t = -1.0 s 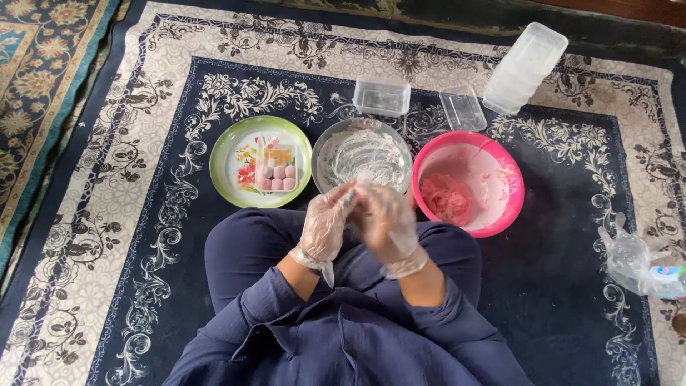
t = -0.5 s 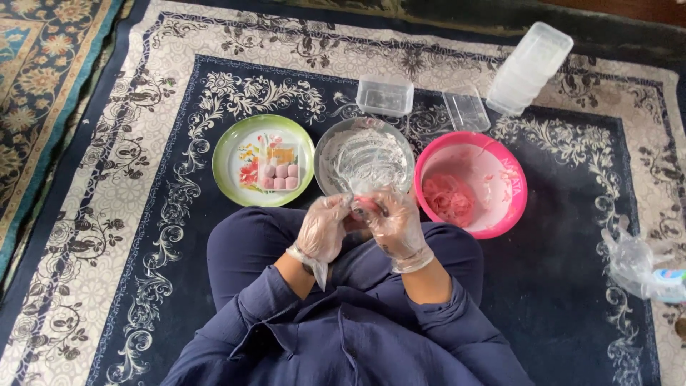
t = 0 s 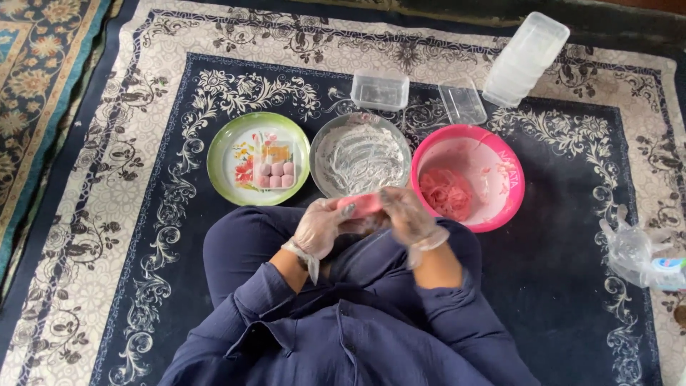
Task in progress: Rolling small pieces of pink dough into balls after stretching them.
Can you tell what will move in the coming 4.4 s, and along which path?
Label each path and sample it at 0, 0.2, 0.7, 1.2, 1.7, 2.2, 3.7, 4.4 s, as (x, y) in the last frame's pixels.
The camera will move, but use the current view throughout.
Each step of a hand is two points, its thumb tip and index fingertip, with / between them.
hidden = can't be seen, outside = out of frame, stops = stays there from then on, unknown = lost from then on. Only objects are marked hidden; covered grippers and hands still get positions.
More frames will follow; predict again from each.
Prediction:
piece of pink dough: (360, 205) (333, 195) (336, 194) (338, 195) (344, 196) (349, 193) (369, 194) (355, 192)
left hand: (357, 205)/(359, 205) (333, 198)/(335, 194) (334, 198)/(338, 190) (330, 195)/(338, 189) (334, 194)/(342, 189) (342, 190)/(351, 190) (347, 199)/(352, 192) (363, 197)/(363, 170)
right hand: (394, 208)/(379, 200) (431, 173)/(429, 165) (432, 194)/(431, 193) (432, 193)/(432, 193) (424, 192)/(427, 193) (420, 193)/(416, 183) (389, 192)/(400, 192) (371, 202)/(378, 181)

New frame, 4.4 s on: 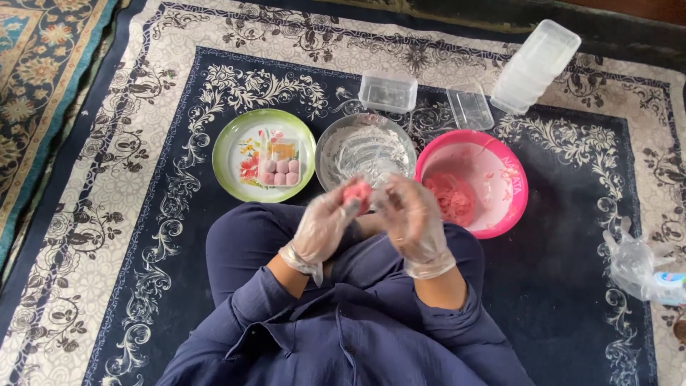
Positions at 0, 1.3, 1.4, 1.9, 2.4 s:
piece of pink dough: (357, 193) (365, 199) (350, 193) (364, 202) (371, 209)
left hand: (365, 199)/(366, 171) (368, 203)/(366, 209) (367, 199)/(364, 207) (366, 205)/(359, 203) (332, 197)/(333, 219)
right hand: (373, 203)/(381, 183) (356, 206)/(359, 193) (356, 213)/(355, 190) (357, 204)/(358, 193) (407, 197)/(403, 192)

